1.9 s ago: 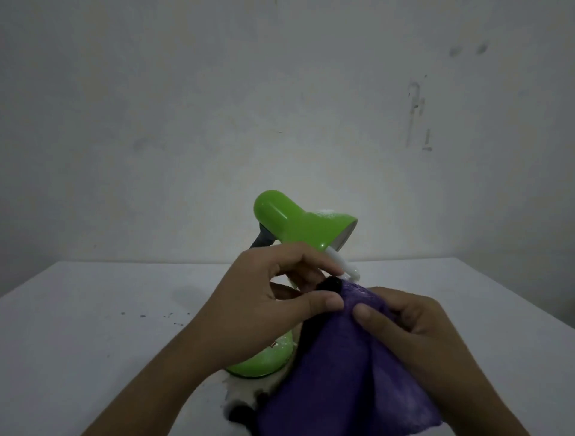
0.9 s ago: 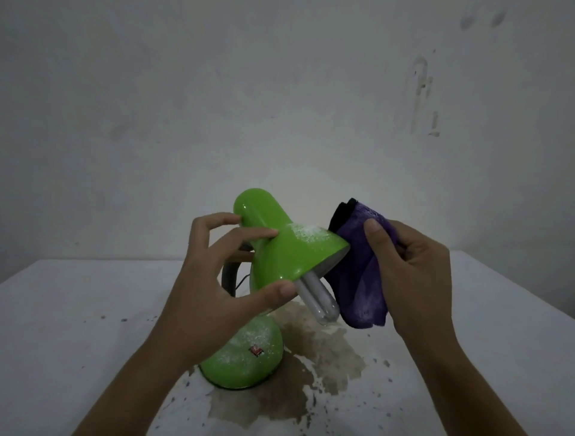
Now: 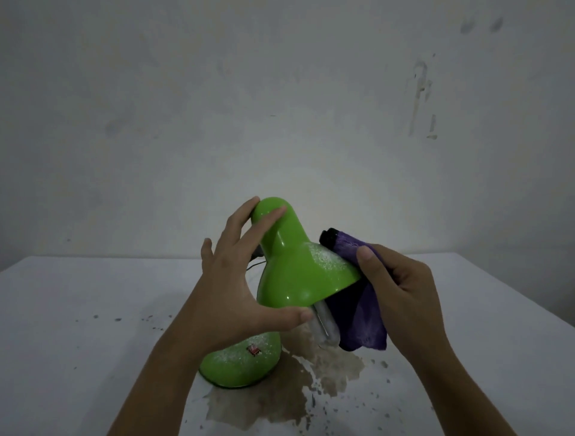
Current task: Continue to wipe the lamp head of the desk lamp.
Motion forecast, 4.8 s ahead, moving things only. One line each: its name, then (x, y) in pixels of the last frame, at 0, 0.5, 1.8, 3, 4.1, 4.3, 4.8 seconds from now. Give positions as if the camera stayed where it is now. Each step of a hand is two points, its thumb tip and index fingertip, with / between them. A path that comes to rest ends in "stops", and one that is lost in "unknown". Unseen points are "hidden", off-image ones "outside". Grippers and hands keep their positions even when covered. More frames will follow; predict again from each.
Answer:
green desk lamp: (282, 277) (278, 277) (279, 284) (274, 280) (270, 280) stops
purple cloth with black trim: (359, 297) (353, 293) (364, 308) (358, 294) (321, 277) (349, 291) (327, 273)
left hand: (317, 317)/(292, 206) (306, 316)/(287, 212) (310, 323)/(291, 213) (308, 314)/(288, 209) (302, 311)/(284, 210) (303, 312)/(285, 209) (297, 307)/(279, 211)
right hand: (359, 244)/(339, 242) (346, 240)/(323, 237) (345, 233)/(327, 252) (339, 227)/(314, 240) (343, 286)/(322, 257) (356, 264)/(340, 242) (330, 261)/(306, 241)

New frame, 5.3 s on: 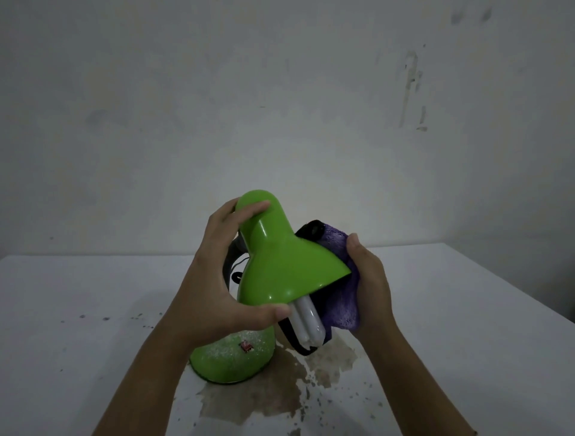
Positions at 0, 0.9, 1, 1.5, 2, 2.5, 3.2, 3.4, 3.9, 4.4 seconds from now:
green desk lamp: (265, 275) (266, 275) (264, 275) (262, 276) (263, 275) (268, 275) (240, 246) (240, 246) (258, 288) (304, 281)
purple cloth with black trim: (337, 289) (347, 273) (301, 244) (346, 299) (334, 301) (412, 334) (261, 433) outside (200, 286) (265, 265)
left hand: (292, 306)/(273, 204) (294, 304)/(276, 205) (291, 302)/(273, 204) (294, 305)/(273, 203) (292, 306)/(275, 206) (294, 306)/(277, 205) (256, 373)/(259, 315) (123, 348)/(167, 318) (205, 248)/(195, 260) (291, 285)/(262, 228)
right hand: (339, 234)/(310, 236) (336, 212)/(307, 246) (308, 224)/(275, 227) (373, 277)/(336, 255) (333, 235)/(303, 238) (417, 252)/(409, 284) (283, 266)/(249, 317) (320, 237)/(305, 235) (312, 251)/(310, 219) (330, 249)/(305, 236)

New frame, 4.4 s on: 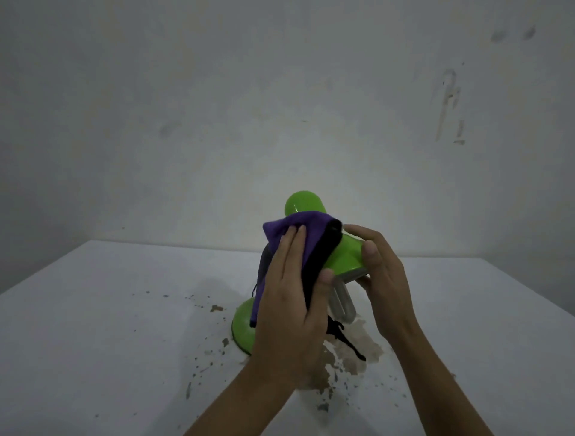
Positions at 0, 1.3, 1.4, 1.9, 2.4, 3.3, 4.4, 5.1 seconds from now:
green desk lamp: (341, 259) (311, 256) (311, 255) (322, 252) (315, 249) (320, 248) (316, 250) (333, 245)
purple cloth with black trim: (310, 247) (234, 225) (262, 197) (326, 223) (301, 237) (300, 229) (299, 304) (311, 258)
left hand: (331, 262)/(307, 220) (216, 212)/(239, 201) (261, 202)/(285, 194) (340, 220)/(346, 215) (350, 192)/(328, 203) (308, 193)/(311, 172) (278, 238)/(315, 238) (318, 257)/(310, 222)
right hand: (363, 240)/(341, 231) (365, 231)/(341, 230) (362, 233)/(340, 231) (361, 244)/(361, 227) (347, 245)/(362, 232) (353, 245)/(365, 234) (357, 243)/(365, 237) (354, 243)/(361, 238)

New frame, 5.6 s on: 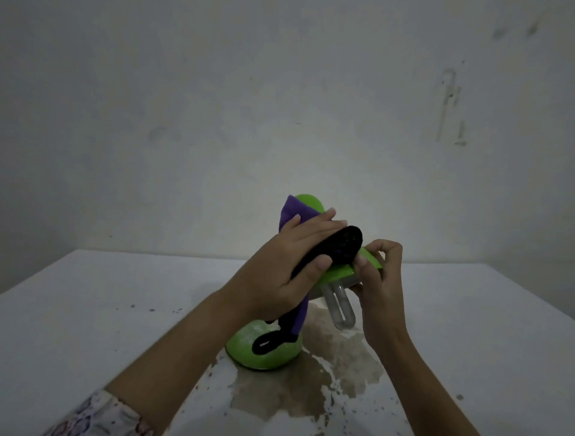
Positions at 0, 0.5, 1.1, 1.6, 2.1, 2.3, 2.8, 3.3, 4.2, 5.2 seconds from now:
green desk lamp: (331, 276) (304, 268) (313, 268) (305, 276) (304, 273) (308, 277) (319, 262) (308, 274) (321, 256) (318, 268)
purple cloth with black trim: (314, 254) (254, 226) (305, 246) (300, 243) (296, 237) (290, 256) (304, 318) (273, 334) (365, 407) (373, 280)
left hand: (332, 247)/(346, 220) (229, 153)/(250, 170) (344, 211)/(340, 225) (354, 191)/(334, 216) (311, 186)/(314, 187) (305, 208)/(292, 187) (310, 261)/(296, 229) (266, 270)/(278, 285) (374, 338)/(361, 301) (341, 288)/(315, 234)
right hand: (352, 256)/(361, 251) (347, 265)/(359, 249) (348, 264)/(361, 251) (350, 265)/(364, 252) (350, 263)/(363, 250) (349, 262)/(364, 250) (351, 262)/(365, 250) (351, 267)/(362, 249) (381, 338)/(376, 336) (367, 231)/(343, 237)

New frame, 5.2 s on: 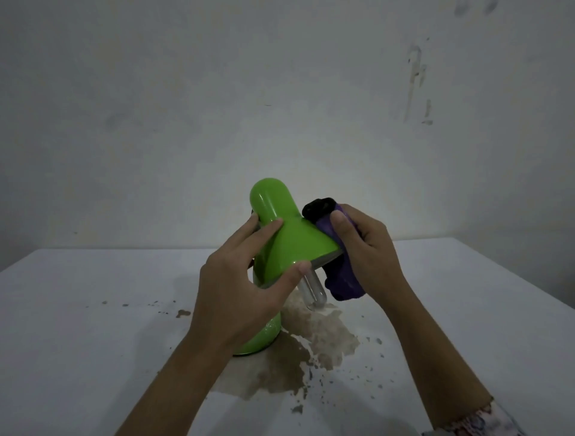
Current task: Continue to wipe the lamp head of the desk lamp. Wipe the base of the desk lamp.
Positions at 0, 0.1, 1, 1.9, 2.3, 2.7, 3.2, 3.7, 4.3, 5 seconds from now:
green desk lamp: (283, 247) (282, 247) (274, 249) (247, 212) (247, 213) (241, 216) (240, 222) stops
purple cloth with black trim: (340, 256) (339, 261) (324, 276) (312, 242) (316, 254) (335, 285) (295, 316) (286, 304) (274, 296) (269, 300)
left hand: (306, 265)/(281, 215) (306, 263)/(280, 214) (254, 324)/(222, 267) (257, 349)/(231, 291) (257, 348)/(229, 290) (251, 350)/(230, 290) stops
right hand: (332, 209)/(310, 216) (335, 208)/(315, 221) (343, 232)/(314, 243) (319, 155)/(309, 194) (331, 178)/(307, 202) (332, 246)/(338, 250) (263, 285)/(270, 284) (265, 285)/(258, 275) (256, 287)/(243, 273) (255, 289)/(237, 288)

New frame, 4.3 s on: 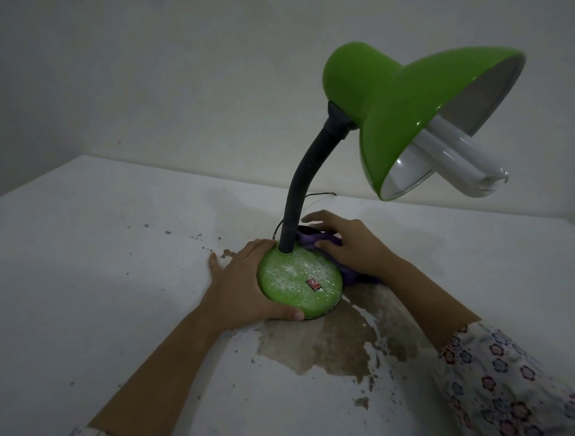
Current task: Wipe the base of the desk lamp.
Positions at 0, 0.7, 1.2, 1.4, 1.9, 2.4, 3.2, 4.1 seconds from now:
green desk lamp: (314, 157) (316, 158) (314, 159) (316, 157) (315, 158) (315, 158) (320, 162) (319, 178)
purple cloth with black trim: (337, 256) (330, 258) (335, 260) (334, 260) (334, 261) (343, 271) (369, 304) (361, 304)
left hand: (305, 321)/(284, 242) (307, 320)/(284, 240) (306, 320)/(284, 240) (307, 318)/(283, 240) (307, 318)/(285, 243) (305, 317)/(282, 241) (280, 332)/(280, 245) (293, 338)/(277, 244)
right hand: (316, 241)/(303, 221) (315, 244)/(293, 238) (321, 236)/(302, 229) (326, 244)/(307, 235) (316, 244)/(304, 240) (336, 255)/(314, 242) (355, 290)/(336, 269) (344, 270)/(329, 250)

